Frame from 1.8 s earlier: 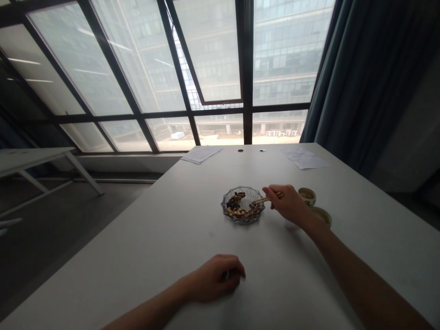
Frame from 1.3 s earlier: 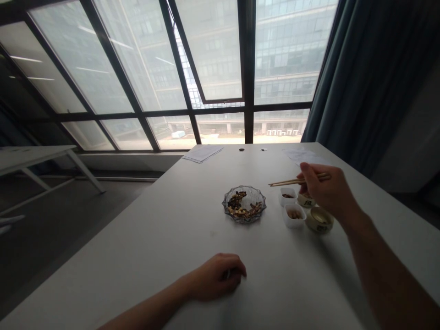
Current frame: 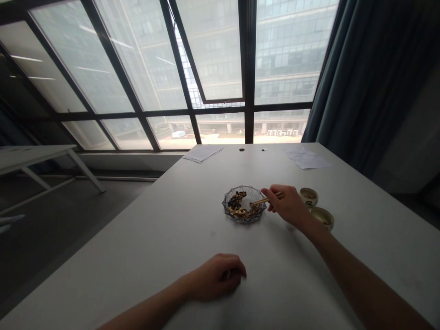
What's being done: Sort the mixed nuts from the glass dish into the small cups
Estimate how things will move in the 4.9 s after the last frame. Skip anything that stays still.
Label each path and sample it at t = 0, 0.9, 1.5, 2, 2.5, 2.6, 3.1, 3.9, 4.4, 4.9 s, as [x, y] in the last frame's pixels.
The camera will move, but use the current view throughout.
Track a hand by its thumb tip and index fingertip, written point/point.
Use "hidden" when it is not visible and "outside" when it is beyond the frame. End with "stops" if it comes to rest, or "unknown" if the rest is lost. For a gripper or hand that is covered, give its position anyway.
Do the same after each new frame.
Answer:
right hand: [261, 189]/[271, 204] [260, 189]/[266, 200] [262, 189]/[266, 201] [263, 189]/[264, 200] [265, 188]/[267, 199] [264, 188]/[268, 200] [264, 188]/[268, 200] [266, 186]/[269, 198] [270, 186]/[273, 194] [270, 186]/[273, 196]

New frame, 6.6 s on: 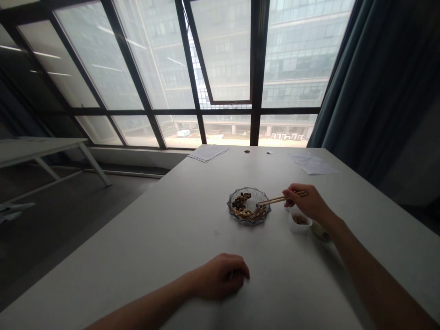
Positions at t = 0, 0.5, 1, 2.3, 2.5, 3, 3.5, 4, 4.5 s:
wooden chopsticks: [283, 199] [282, 198] [282, 198] [283, 197] [284, 198] [325, 183] [367, 207] [392, 211] [315, 188]
small dark nut: [257, 205] [254, 203] [254, 203] [255, 204] [255, 203] [280, 188] hidden hidden hidden
right hand: [282, 191]/[288, 199] [283, 190]/[286, 198] [285, 188]/[286, 195] [287, 187]/[288, 195] [288, 186]/[288, 194] [330, 168]/[328, 178] [357, 187]/[360, 196] [381, 189]/[384, 201] [319, 175]/[316, 188]

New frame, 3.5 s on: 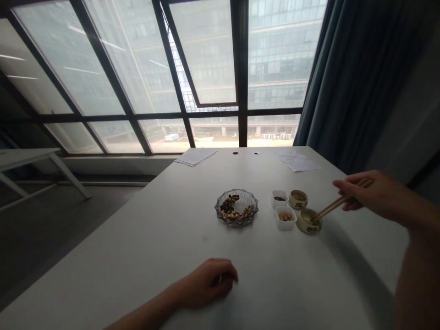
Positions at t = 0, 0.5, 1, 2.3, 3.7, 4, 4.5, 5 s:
wooden chopsticks: [342, 200] [361, 202] [293, 186] [263, 206] [302, 185] [293, 184] [262, 202] [264, 201]
right hand: [332, 182]/[335, 190] [350, 183]/[355, 193] [295, 173]/[295, 186] [257, 199]/[264, 211] [299, 174]/[300, 184] [293, 174]/[291, 184] [259, 193]/[263, 202] [263, 188]/[265, 201]

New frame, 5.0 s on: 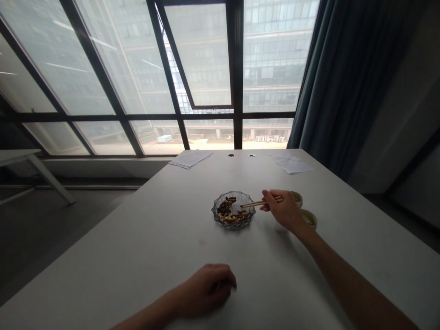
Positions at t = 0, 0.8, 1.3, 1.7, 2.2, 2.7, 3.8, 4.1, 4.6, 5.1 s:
wooden chopsticks: [262, 203] [300, 188] [275, 195] [264, 205] [264, 202] [304, 184] [259, 208] [260, 208] [264, 203] [263, 203]
small dark nut: [241, 207] [278, 194] hidden hidden hidden hidden hidden hidden hidden hidden
small dark nut: hidden hidden hidden hidden [243, 208] [274, 188] hidden hidden hidden hidden
right hand: [260, 191]/[262, 203] [296, 175]/[298, 184] [273, 185]/[273, 195] [261, 198]/[264, 208] [264, 190]/[265, 202] [305, 169]/[304, 180] [255, 200]/[259, 210] [256, 199]/[259, 210] [263, 191]/[265, 201] [261, 192]/[264, 202]

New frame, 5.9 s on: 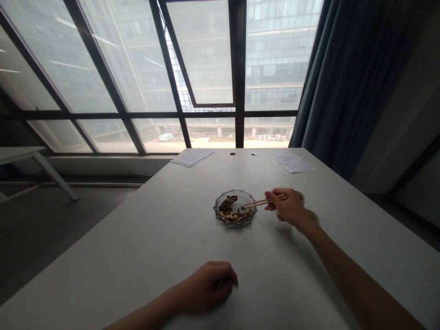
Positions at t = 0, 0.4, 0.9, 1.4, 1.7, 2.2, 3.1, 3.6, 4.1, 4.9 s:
wooden chopsticks: [265, 202] [265, 202] [263, 203] [264, 202] [268, 198] [326, 193] [277, 195] [264, 203] stops
small dark nut: [243, 207] [243, 207] [242, 206] [244, 206] [245, 201] [283, 198] hidden hidden hidden hidden
right hand: [264, 192]/[266, 200] [262, 192]/[265, 201] [261, 194]/[263, 204] [263, 191]/[267, 203] [267, 187]/[268, 198] [318, 179]/[319, 187] [274, 188]/[274, 197] [262, 195]/[264, 205] stops

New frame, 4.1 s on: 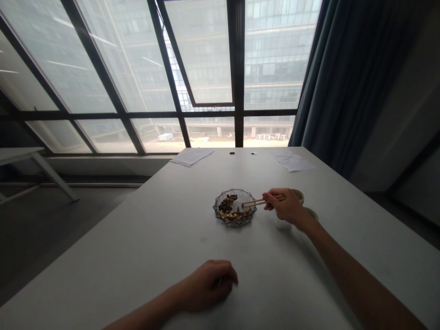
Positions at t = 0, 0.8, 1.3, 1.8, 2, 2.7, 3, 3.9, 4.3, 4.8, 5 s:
wooden chopsticks: [263, 202] [263, 201] [263, 203] [265, 200] [264, 201] [264, 201] [288, 185] [296, 183] [261, 204] [258, 205] [269, 195]
small dark nut: [243, 206] [242, 204] [242, 205] [243, 205] [242, 206] [242, 206] [255, 186] hidden hidden hidden hidden
small brown nut: hidden hidden hidden hidden hidden hidden hidden hidden hidden [238, 209] [245, 197]
right hand: [262, 194]/[264, 202] [262, 191]/[263, 202] [263, 191]/[265, 204] [265, 189]/[266, 199] [265, 189]/[266, 201] [265, 189]/[267, 203] [294, 170]/[289, 184] [298, 168]/[295, 181] [259, 193]/[260, 204] [257, 194]/[260, 208] [270, 184]/[270, 197]

